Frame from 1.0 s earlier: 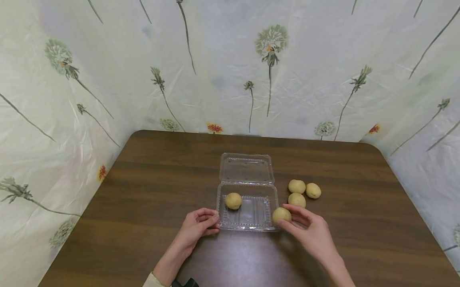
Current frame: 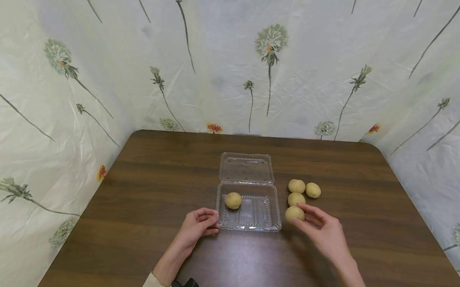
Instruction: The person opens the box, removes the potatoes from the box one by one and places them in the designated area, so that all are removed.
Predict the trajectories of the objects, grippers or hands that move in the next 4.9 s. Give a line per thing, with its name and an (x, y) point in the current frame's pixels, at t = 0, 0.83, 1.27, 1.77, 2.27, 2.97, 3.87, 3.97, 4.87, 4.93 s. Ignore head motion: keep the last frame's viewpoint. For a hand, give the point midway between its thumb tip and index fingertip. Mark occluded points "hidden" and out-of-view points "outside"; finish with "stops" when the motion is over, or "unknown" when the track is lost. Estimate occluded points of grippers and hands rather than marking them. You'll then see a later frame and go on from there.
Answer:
small yellow potato: (295, 215) (303, 213) (307, 212) (311, 210) (314, 208) (314, 207) (313, 204) stops
right hand: (301, 209) (309, 207) (314, 205) (318, 203) (320, 200) (320, 200) stops

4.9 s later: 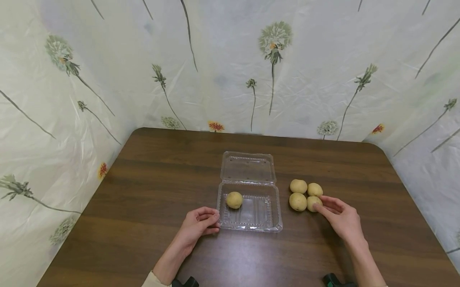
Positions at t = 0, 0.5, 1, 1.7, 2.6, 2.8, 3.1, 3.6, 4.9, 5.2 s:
right hand: (323, 197) (326, 198) (327, 207) (318, 216) (299, 219) (292, 218) (284, 215) (273, 213) (256, 202) (253, 199)

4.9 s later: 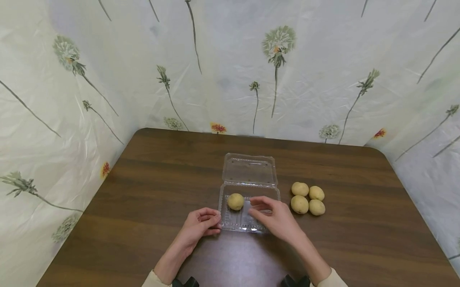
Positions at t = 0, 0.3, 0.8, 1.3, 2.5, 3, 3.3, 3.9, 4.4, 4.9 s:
small yellow potato: (236, 202) (236, 202) (236, 202) (235, 202) (234, 207) (237, 205) (240, 207) (244, 207) (246, 207) (249, 208)
right hand: (257, 204) (255, 201) (250, 196) (246, 196) (242, 203) (244, 201) (246, 201) (251, 204) (255, 202) (257, 204)

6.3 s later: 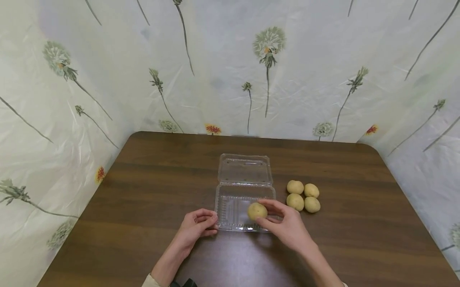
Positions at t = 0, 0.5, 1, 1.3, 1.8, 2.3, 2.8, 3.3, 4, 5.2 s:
small yellow potato: (257, 212) (263, 213) (268, 215) (271, 216) (276, 217) (282, 218) (288, 219) (297, 220) (303, 222) (305, 220)
right hand: (265, 208) (271, 209) (276, 211) (278, 211) (284, 212) (290, 213) (296, 214) (304, 215) (310, 215) (314, 212)

